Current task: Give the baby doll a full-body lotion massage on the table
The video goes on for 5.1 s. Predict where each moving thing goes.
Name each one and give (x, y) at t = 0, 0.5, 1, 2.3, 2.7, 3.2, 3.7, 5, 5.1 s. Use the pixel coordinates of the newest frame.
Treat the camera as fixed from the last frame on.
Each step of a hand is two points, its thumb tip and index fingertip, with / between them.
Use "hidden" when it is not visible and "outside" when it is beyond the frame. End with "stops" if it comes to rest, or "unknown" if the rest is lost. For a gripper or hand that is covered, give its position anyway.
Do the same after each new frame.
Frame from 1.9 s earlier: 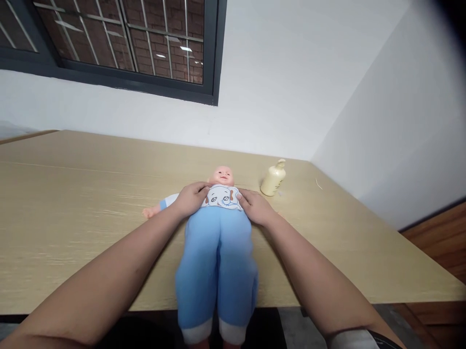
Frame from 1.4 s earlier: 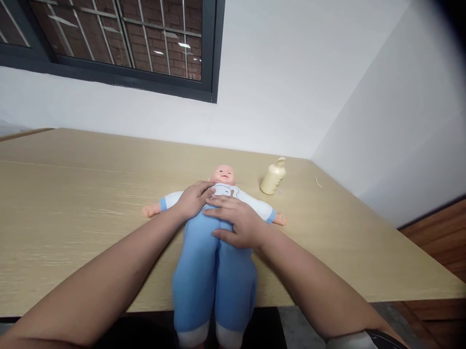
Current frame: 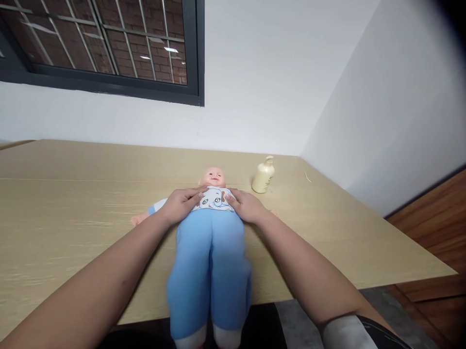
baby doll in white top and blue pants: (212, 226) (211, 228) (212, 226) (212, 226) (213, 225) (213, 222) (210, 215) stops
left hand: (205, 195)/(209, 190) (206, 196)/(211, 188) (202, 193)/(207, 190) (203, 193)/(208, 190) (201, 197)/(207, 189) (168, 214)/(179, 203) (165, 200)/(155, 204) (156, 200)/(153, 202) (156, 199)/(153, 203)
right hand: (226, 196)/(222, 192) (197, 242)/(191, 210) (220, 204)/(219, 189) (210, 223)/(206, 197) (222, 208)/(220, 190) (253, 216)/(247, 203) (255, 208)/(254, 204) (263, 201)/(263, 199) (261, 200)/(264, 199)

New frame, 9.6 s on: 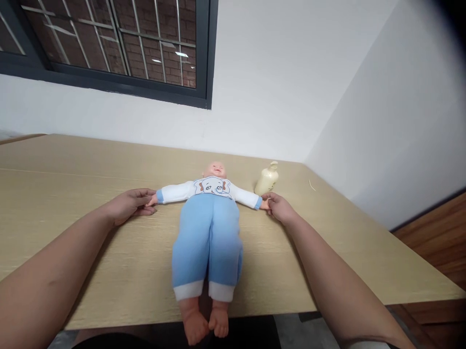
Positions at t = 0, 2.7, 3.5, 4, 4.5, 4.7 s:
right hand: (266, 203)/(263, 199) (251, 186)/(254, 183) (215, 208)/(214, 192) (266, 182)/(257, 181) (233, 188)/(225, 189) (223, 192)/(216, 198)

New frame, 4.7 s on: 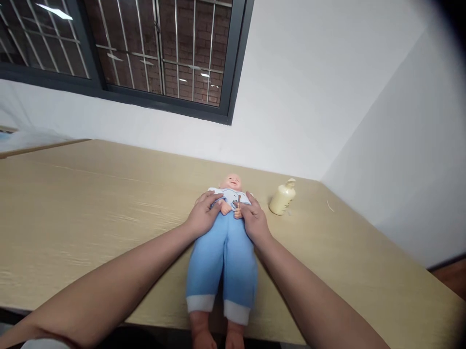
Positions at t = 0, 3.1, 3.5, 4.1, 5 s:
left hand: (219, 202)/(222, 196) (170, 180)/(186, 188) unknown
right hand: (240, 205)/(233, 210) (294, 196)/(271, 203) (253, 197)/(243, 194) (232, 207)/(232, 200) (277, 194)/(258, 193)

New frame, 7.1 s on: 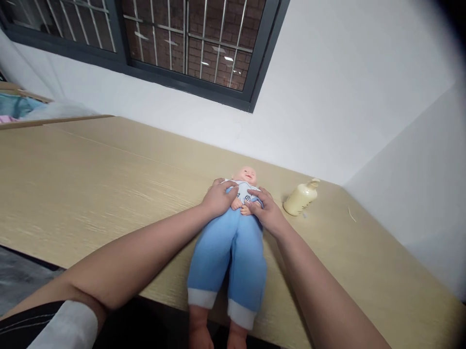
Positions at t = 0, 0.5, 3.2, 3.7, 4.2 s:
right hand: (246, 203)/(247, 192) (251, 202)/(250, 191) (304, 198)/(289, 198) (258, 194)/(256, 187) (250, 197)/(251, 187)

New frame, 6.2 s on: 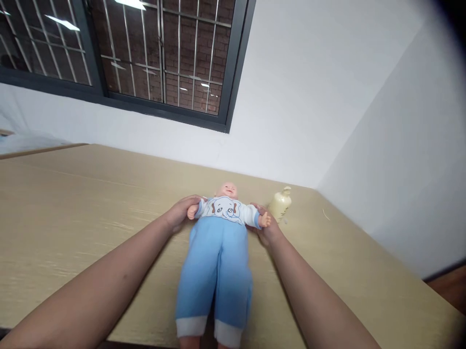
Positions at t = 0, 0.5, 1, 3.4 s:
right hand: (257, 208)/(252, 206) (264, 207)/(257, 207) (260, 216)/(261, 213) (247, 211)/(252, 200)

